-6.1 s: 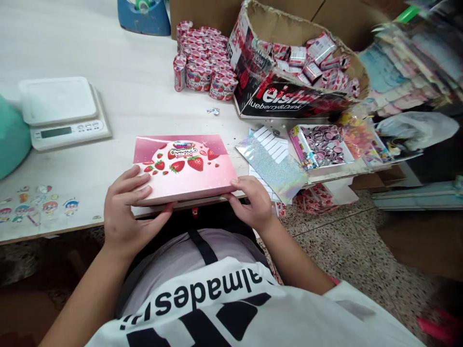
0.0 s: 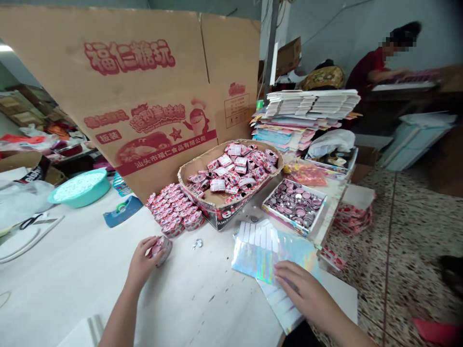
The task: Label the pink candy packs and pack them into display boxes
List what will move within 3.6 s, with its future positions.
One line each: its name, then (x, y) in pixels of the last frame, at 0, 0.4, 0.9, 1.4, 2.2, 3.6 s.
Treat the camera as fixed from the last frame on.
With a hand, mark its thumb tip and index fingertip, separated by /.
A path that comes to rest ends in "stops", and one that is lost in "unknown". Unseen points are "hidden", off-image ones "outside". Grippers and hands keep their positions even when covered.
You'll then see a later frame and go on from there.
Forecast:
holographic sticker sheet: (273, 253) (278, 258) (279, 244) (279, 244) (279, 244) hidden
bunch of pink candy packs: (176, 209) (176, 209) (170, 211) (176, 217) (183, 236) (203, 255)
pink candy pack: (161, 250) (172, 231) hidden hidden hidden hidden
left hand: (165, 246)/(160, 237) (180, 236)/(178, 229) (156, 207)/(147, 200) (166, 191)/(161, 192) (170, 204)/(169, 204) (174, 220)/(177, 217)
right hand: (277, 276)/(271, 278) (250, 276)/(238, 271) (183, 213)/(176, 205) (168, 203)/(169, 193) (174, 218)/(174, 207) (176, 197)/(168, 192)

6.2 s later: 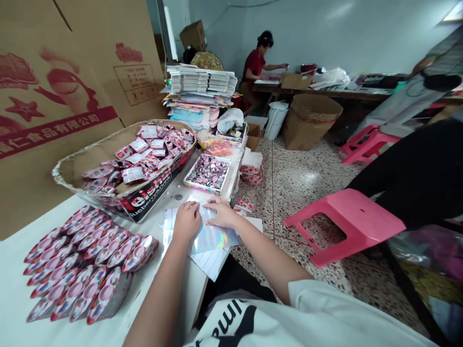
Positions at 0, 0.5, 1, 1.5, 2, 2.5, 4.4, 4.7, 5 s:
holographic sticker sheet: (203, 229) (203, 227) (198, 229) (198, 229) (198, 229) (198, 229) (198, 229) (193, 229) (193, 228)
pink candy pack: (109, 295) (109, 295) (98, 300) (107, 326) outside (96, 331) hidden (114, 324) (114, 324)
holographic sticker strip: hidden (220, 262) (127, 296) (105, 324) (104, 329) (115, 314) hidden (110, 326) (108, 329)
left hand: (196, 211)/(200, 204) (198, 211)/(202, 198) (112, 298)/(97, 294) outside/(103, 345) outside (102, 331)/outside (141, 314)/(140, 302) (198, 262)/(200, 242) (199, 257)/(202, 241)
right hand: (205, 225)/(201, 206) (215, 276)/(214, 275) (135, 281)/(147, 271) (110, 311)/(124, 300) (109, 325)/(119, 319) (122, 300)/(129, 303) (206, 209)/(206, 204) (207, 212)/(207, 210) (217, 269)/(213, 258)

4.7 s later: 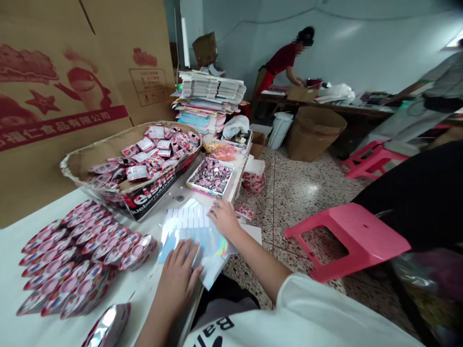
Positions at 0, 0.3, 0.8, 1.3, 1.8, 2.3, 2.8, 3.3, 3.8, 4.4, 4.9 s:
holographic sticker sheet: (194, 231) (194, 230) (178, 251) (178, 251) (178, 251) (178, 251) (178, 251) (178, 251) (187, 238) (197, 233) (196, 232)
pink candy pack: (107, 328) (107, 328) outside outside stops
pink candy pack: (87, 291) (87, 291) (87, 291) (87, 291) (105, 324) (96, 333) (108, 324) (107, 324) (114, 330) outside outside
holographic sticker strip: (103, 326) (101, 329) (96, 336) outside outside outside outside outside hidden hidden hidden
holographic sticker strip: hidden (221, 253) (149, 302) (90, 309) (95, 319) (86, 336) (101, 322) (102, 323) (112, 323) (89, 346) (89, 346)
left hand: (197, 266)/(200, 246) (198, 261)/(202, 245) (100, 346)/(104, 324) (61, 326)/(45, 316) outside/(96, 341) outside (91, 333)/(96, 337) (94, 332)/(74, 343) (101, 323)/(100, 325) (193, 280)/(199, 260) (204, 264)/(206, 246)
right hand: (208, 216)/(209, 214) (216, 274)/(213, 263) (158, 283)/(170, 271) (111, 280)/(124, 269) (119, 291)/(128, 285) (100, 322)/(106, 320) (120, 297)/(121, 303) (123, 295)/(119, 276) (190, 224)/(184, 224) (220, 210)/(213, 208) (216, 210)/(211, 207)

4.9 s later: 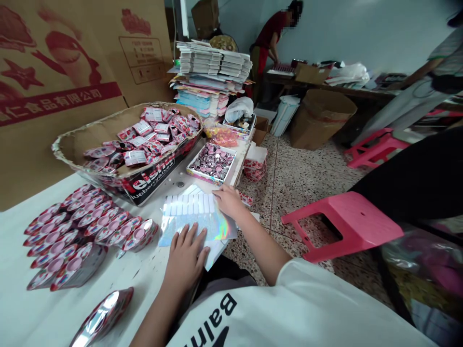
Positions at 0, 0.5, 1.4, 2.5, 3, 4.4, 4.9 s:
left hand: (204, 247)/(206, 231) (204, 247)/(206, 230) (204, 247)/(206, 230) (205, 246)/(205, 230) (206, 215)/(206, 213) (214, 200)/(217, 198) unknown
right hand: (217, 197)/(212, 193) (217, 210)/(217, 208) (222, 200)/(214, 188) (220, 201)/(215, 183) (218, 203)/(213, 186) (215, 202)/(215, 192) unknown

